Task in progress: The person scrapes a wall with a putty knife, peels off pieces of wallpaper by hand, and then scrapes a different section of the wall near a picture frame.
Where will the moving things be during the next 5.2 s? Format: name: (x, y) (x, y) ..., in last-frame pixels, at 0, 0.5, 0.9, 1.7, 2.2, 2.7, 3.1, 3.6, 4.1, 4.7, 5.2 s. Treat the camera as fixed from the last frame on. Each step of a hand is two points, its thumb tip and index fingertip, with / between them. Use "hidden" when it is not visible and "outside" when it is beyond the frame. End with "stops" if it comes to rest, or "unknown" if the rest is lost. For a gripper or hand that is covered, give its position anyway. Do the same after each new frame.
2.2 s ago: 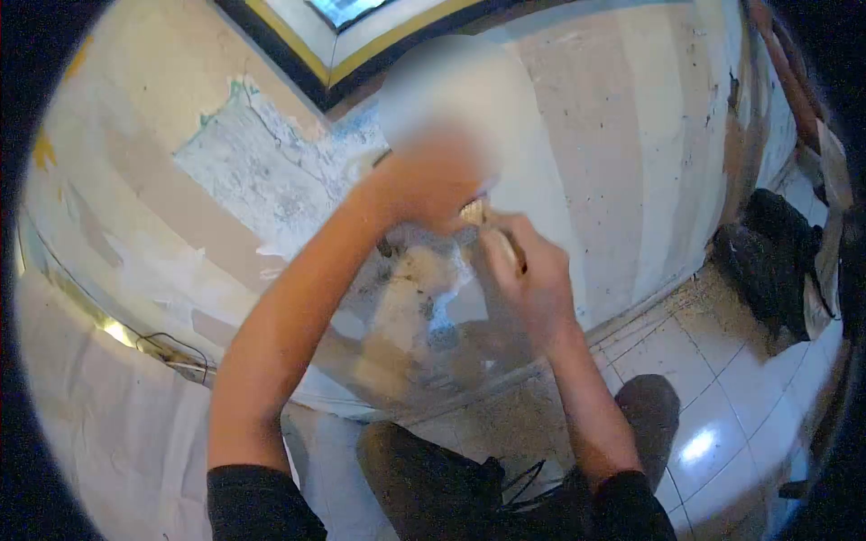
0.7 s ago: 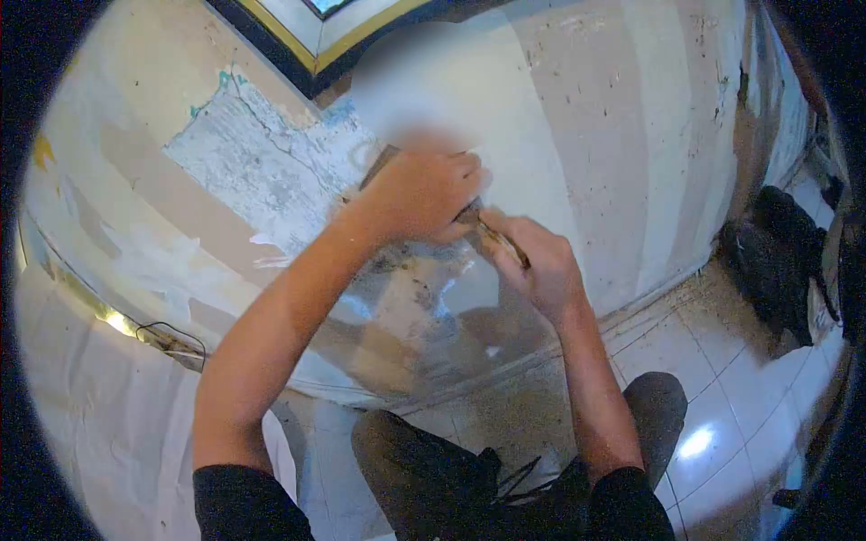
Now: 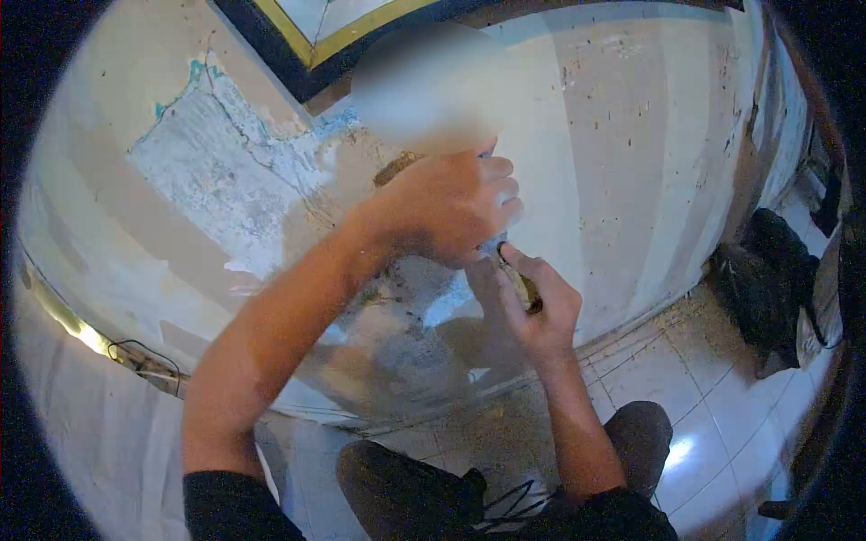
putty knife with wooden handle: (484, 243) (467, 248) (481, 329) (481, 330) (501, 383) (416, 258) (376, 274) (321, 266) (335, 267) (322, 226) (321, 255)
left hand: (476, 245)/(488, 219) (472, 254)/(502, 177) (470, 241)/(513, 172) (431, 175)/(439, 96) (456, 339)/(465, 322) (478, 422)/(482, 412) (472, 419)/(473, 405) (312, 300)/(302, 250) (336, 276)/(331, 233) (317, 243)/(312, 201) (320, 277)/(319, 243)
right hand: (504, 279)/(512, 245) (511, 284)/(502, 249) (535, 345)/(521, 320) (533, 354)/(519, 329) (542, 385)/(540, 363) (482, 338)/(483, 283) (417, 336)/(425, 314) (376, 322)/(377, 291) (372, 310)/(374, 287) (346, 268)/(348, 247) (347, 296)/(349, 275)

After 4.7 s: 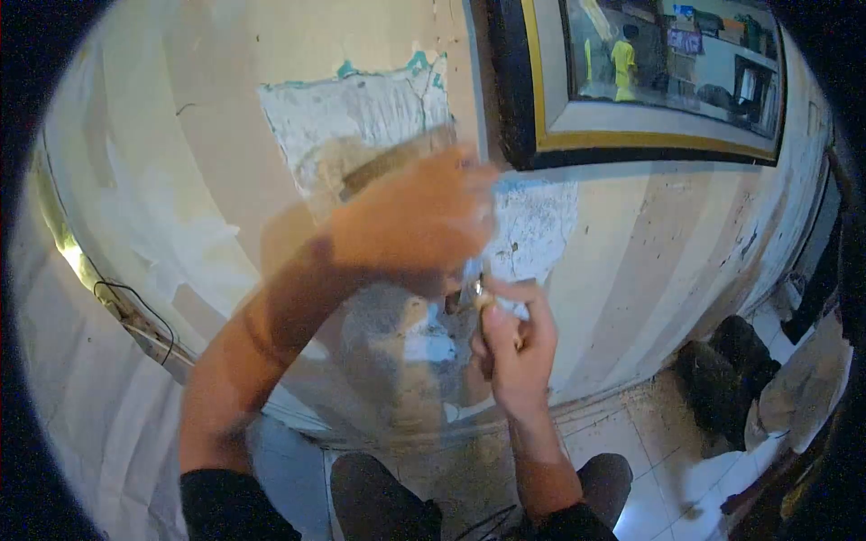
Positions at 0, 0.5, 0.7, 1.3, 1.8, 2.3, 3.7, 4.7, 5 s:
putty knife with wooden handle: (467, 268) (454, 291) (452, 304) (457, 264) (462, 249) (455, 241) (465, 223) (473, 213) (470, 186)
left hand: (450, 278)/(467, 244) (440, 308)/(454, 280) (436, 311)/(453, 282) (437, 263)/(455, 234) (435, 256)/(458, 227) (429, 259)/(455, 225) (445, 226)/(458, 193) (443, 220)/(466, 185) (443, 196)/(481, 160)
right hand: (486, 311)/(484, 293) (479, 334)/(477, 315) (474, 340)/(473, 324) (479, 314)/(478, 297) (483, 304)/(481, 285) (476, 295)/(478, 275) (496, 280)/(486, 260) (497, 267)/(490, 245) (503, 239)/(491, 221)

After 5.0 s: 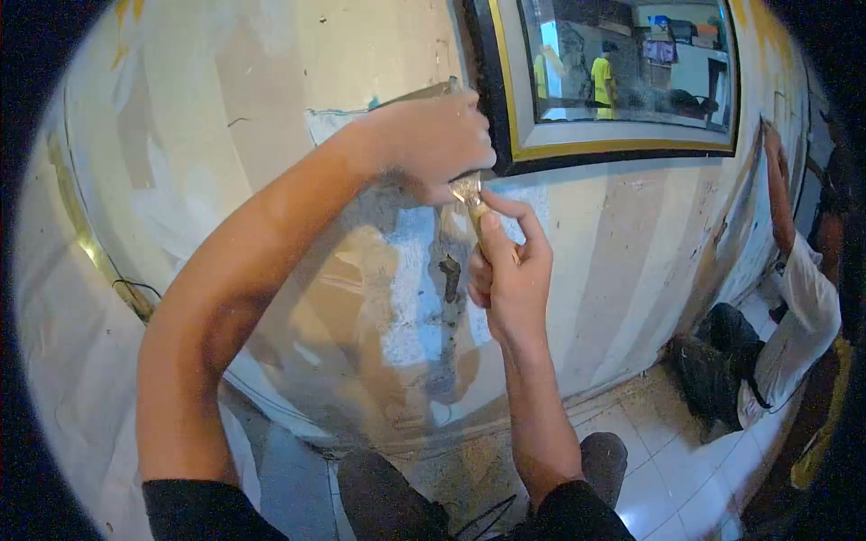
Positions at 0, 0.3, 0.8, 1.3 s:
putty knife with wooden handle: (464, 187) (463, 195) (462, 203) (460, 211)
left hand: (444, 197)/(470, 169) (444, 201)/(460, 174) (448, 209)/(465, 183) (448, 220)/(462, 193)
right hand: (489, 217)/(480, 208) (490, 227)/(482, 219) (488, 236)/(481, 226) (484, 245)/(478, 234)

